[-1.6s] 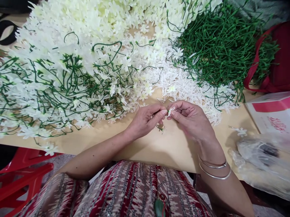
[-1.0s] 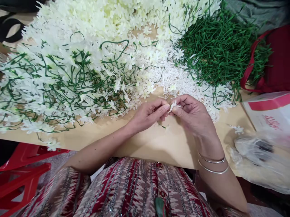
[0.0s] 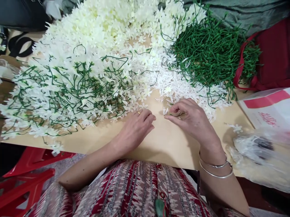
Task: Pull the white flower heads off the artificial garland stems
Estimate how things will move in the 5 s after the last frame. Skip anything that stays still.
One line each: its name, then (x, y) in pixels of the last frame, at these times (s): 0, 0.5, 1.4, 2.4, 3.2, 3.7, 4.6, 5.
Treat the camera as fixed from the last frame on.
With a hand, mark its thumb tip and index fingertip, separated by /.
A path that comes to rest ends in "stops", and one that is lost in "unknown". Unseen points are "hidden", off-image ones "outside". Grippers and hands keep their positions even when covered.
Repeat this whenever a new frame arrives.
thin green plastic stem: (179, 108) (179, 108) (179, 108) (179, 108) (179, 108) (182, 98) (179, 112) (173, 96)
small white flower head: (161, 115) (158, 119) (159, 104) (165, 109) (209, 90) (202, 92) (207, 90) (188, 99)
left hand: (153, 124)/(152, 122) (156, 118)/(155, 114) (161, 107)/(157, 108) (164, 109)/(163, 113) (173, 106)/(172, 105) (174, 99)/(172, 100) (174, 103)/(174, 104) (177, 97)/(174, 98)
right hand: (164, 116)/(171, 115) (156, 121)/(158, 120) (167, 109)/(169, 111) (164, 110)/(165, 102) (208, 90)/(210, 93) (202, 92)/(202, 94) (205, 89)/(208, 92) (187, 99)/(188, 99)

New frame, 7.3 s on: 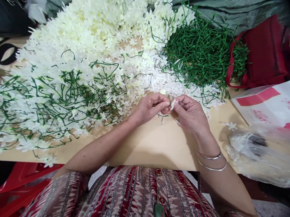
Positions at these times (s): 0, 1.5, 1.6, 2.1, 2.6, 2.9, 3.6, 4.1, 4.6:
thin green plastic stem: (164, 113) (165, 116) (164, 120) (142, 122) stops
small white flower head: (174, 104) (175, 105) (178, 108) (149, 122) stops
white flower head with yellowish center: (163, 92) (163, 92) (163, 92) (159, 93) (164, 93) (167, 84) (175, 90) (177, 92) (168, 87)
left hand: (173, 104)/(167, 106) (174, 106)/(170, 112) (173, 111)/(168, 116) (157, 97)/(160, 93) (162, 94)/(165, 95) (166, 85)/(165, 88) (174, 92)/(172, 92) (178, 91)/(172, 95) (172, 87)/(164, 91)
right hand: (170, 104)/(172, 105) (173, 104)/(175, 104) (179, 102)/(182, 99) (178, 120)/(182, 122) (179, 120)/(180, 124) (181, 105)/(181, 108) (178, 94)/(181, 95) (179, 96)/(183, 97) (182, 93)/(185, 91)

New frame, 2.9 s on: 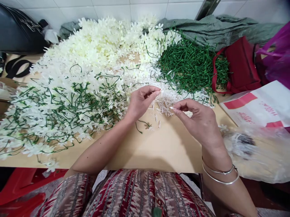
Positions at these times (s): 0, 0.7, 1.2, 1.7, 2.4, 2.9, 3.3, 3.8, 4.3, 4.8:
white flower head with yellowish center: (161, 92) (167, 96) (169, 98) (161, 94) (169, 99) (166, 100) stops
left hand: (161, 92)/(160, 95) (167, 98)/(166, 98) (170, 97)/(166, 101) (165, 94)/(159, 98) (172, 100)/(167, 101) (169, 101)/(164, 104) (166, 101)/(166, 103) (168, 102)/(167, 104) (167, 103)/(167, 104) (165, 103)/(166, 104)
right hand: (175, 109)/(174, 112) (171, 99)/(173, 101) (172, 101)/(175, 102) (175, 99)/(177, 97) (171, 101)/(173, 99) (170, 103)/(167, 102) (167, 103)/(165, 103) (168, 102)/(165, 101) stops

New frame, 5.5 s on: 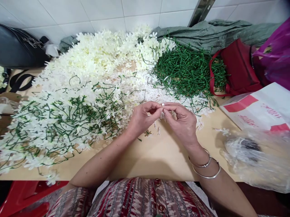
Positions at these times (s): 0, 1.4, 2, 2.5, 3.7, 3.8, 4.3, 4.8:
white flower head with yellowish center: (163, 107) (164, 108) (163, 109) (165, 110) (162, 109) (163, 108) (156, 103) (156, 103)
left hand: (162, 110)/(162, 112) (163, 112)/(163, 114) (163, 112)/(163, 114) (167, 112)/(164, 112) (167, 111)/(162, 112) (167, 111)/(163, 112) (157, 99)/(150, 104) (158, 100)/(152, 104)
right hand: (164, 110)/(161, 110) (164, 112)/(162, 112) (164, 112)/(162, 113) (165, 110)/(165, 110) (164, 112)/(162, 112) (164, 111)/(163, 111) (184, 103)/(184, 102) (170, 108)/(170, 109)

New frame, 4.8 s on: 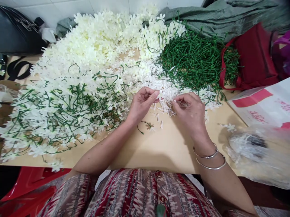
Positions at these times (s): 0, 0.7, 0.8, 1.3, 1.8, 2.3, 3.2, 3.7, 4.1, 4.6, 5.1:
white flower head with yellowish center: (160, 95) (169, 100) (170, 100) (172, 98) (169, 97) stops
left hand: (162, 92)/(155, 96) (169, 100)/(165, 102) (171, 103)/(168, 103) (168, 103)/(172, 101) (168, 102)/(168, 101) (167, 99)/(165, 99) (169, 101)/(167, 100) (169, 100)/(166, 100) (166, 103)/(168, 102) (168, 102)/(167, 102) (170, 100)/(165, 100)
right hand: (174, 101)/(174, 102) (168, 102)/(174, 102) (168, 103)/(176, 99) (170, 101)/(170, 96) (169, 101)/(171, 98) (169, 101)/(173, 100) (171, 100)/(176, 97) (173, 100)/(175, 101) (172, 102)/(176, 96) (170, 102)/(169, 94) (169, 101)/(176, 97)

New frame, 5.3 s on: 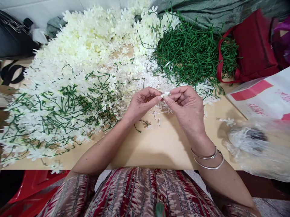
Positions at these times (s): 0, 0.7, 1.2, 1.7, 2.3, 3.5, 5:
thin green plastic stem: (138, 122) (138, 122) (138, 122) (138, 122) (141, 125) (147, 128) (146, 123)
small white flower head: (147, 125) (147, 125) (147, 125) (147, 125) (147, 126) (156, 125) (156, 125)
white flower head with yellowish center: (165, 95) (165, 98) (166, 95) (169, 95) (176, 92) (171, 104) (148, 116)
left hand: (165, 99)/(161, 98) (162, 101)/(164, 99) (166, 101)/(164, 96) (162, 97)/(162, 94) (139, 131)/(144, 128) (148, 117)/(148, 119) (149, 114)/(147, 117)
right hand: (164, 98)/(171, 94) (166, 100)/(165, 99) (165, 97)/(168, 97) (167, 96)/(169, 96) (174, 94)/(177, 94) (167, 106)/(169, 104) (148, 116)/(152, 117)

